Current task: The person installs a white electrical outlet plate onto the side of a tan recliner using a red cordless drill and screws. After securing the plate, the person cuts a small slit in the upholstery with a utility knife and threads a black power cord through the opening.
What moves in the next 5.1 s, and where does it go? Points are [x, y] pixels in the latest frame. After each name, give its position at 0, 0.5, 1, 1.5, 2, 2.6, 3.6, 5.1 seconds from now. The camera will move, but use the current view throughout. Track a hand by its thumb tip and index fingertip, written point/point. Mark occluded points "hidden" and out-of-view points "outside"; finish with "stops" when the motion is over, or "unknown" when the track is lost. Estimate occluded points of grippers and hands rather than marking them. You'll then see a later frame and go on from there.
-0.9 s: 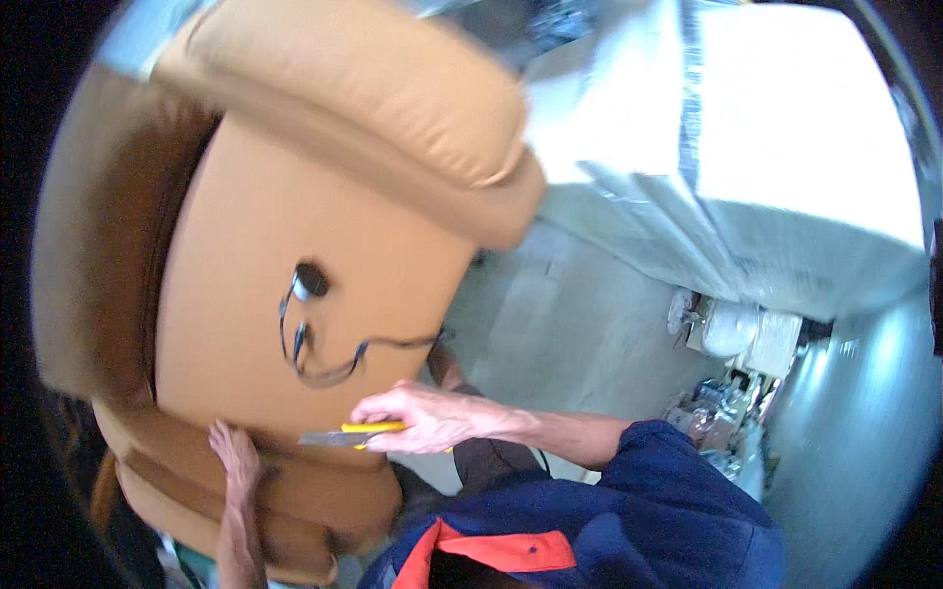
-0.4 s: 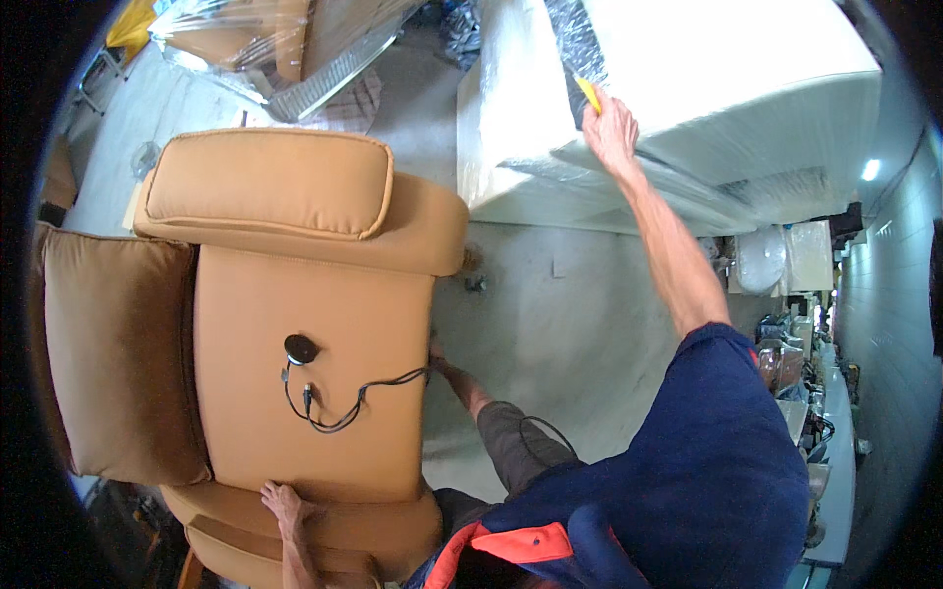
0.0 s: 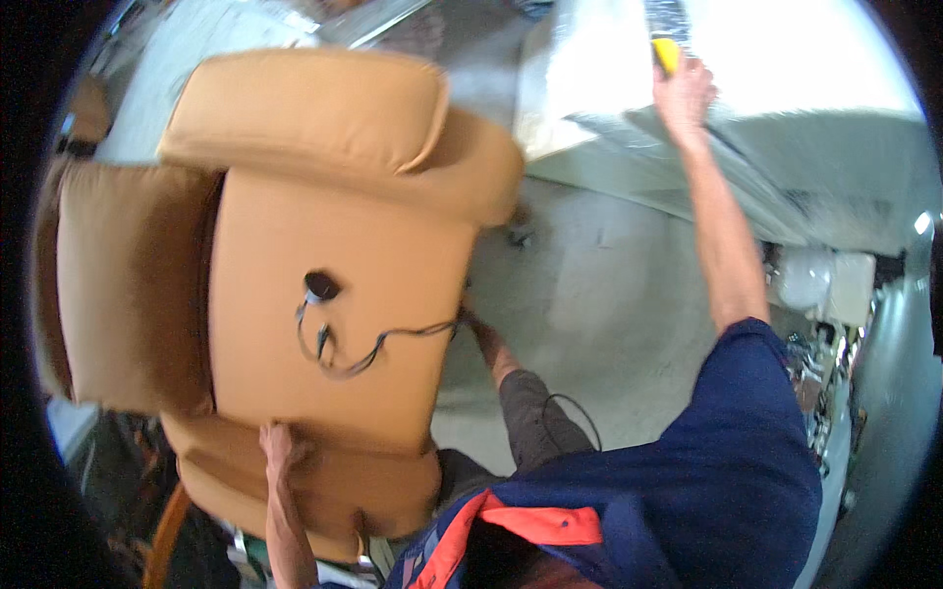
left hand: [308, 449]/[288, 421] [300, 453]/[297, 445] [309, 460]/[305, 450] [303, 440]/[304, 438] [298, 431]/[298, 428] [250, 450]/[236, 436] [298, 458]/[300, 452] [318, 458]/[314, 457]
right hand: [659, 69]/[685, 49] [550, 188]/[554, 164] [339, 458]/[337, 452] [319, 455]/[319, 449] [319, 452]/[319, 445] [327, 444]/[330, 444] [312, 460]/[328, 464] [324, 453]/[330, 458]

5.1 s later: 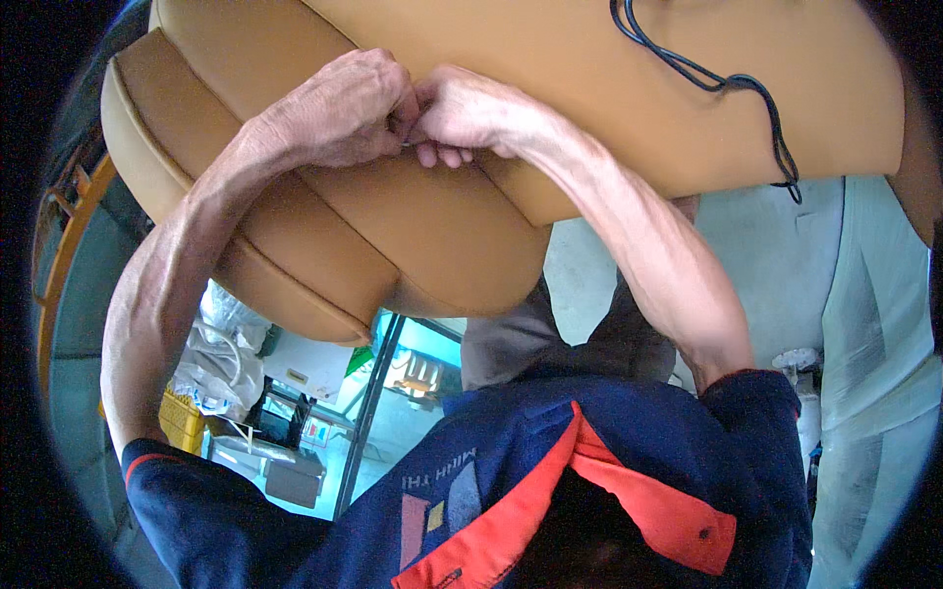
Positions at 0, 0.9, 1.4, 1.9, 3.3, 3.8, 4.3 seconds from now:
black power cord with round switch: [695, 77] [695, 77] [695, 77] [695, 77] [540, 245] [545, 279] hidden
small upholstery scrap: [408, 143] [514, 111] hidden hidden hidden hidden hidden
left hand: [392, 137]/[385, 130] [377, 107]/[363, 98] [388, 122]/[364, 130] [378, 138]/[356, 140] [434, 145]/[443, 100] unknown
right hand: [409, 132]/[412, 146] [520, 116]/[521, 129] [697, 260]/[688, 232] [680, 236]/[672, 210] [510, 244]/[491, 206] [628, 283]/[621, 269] unknown

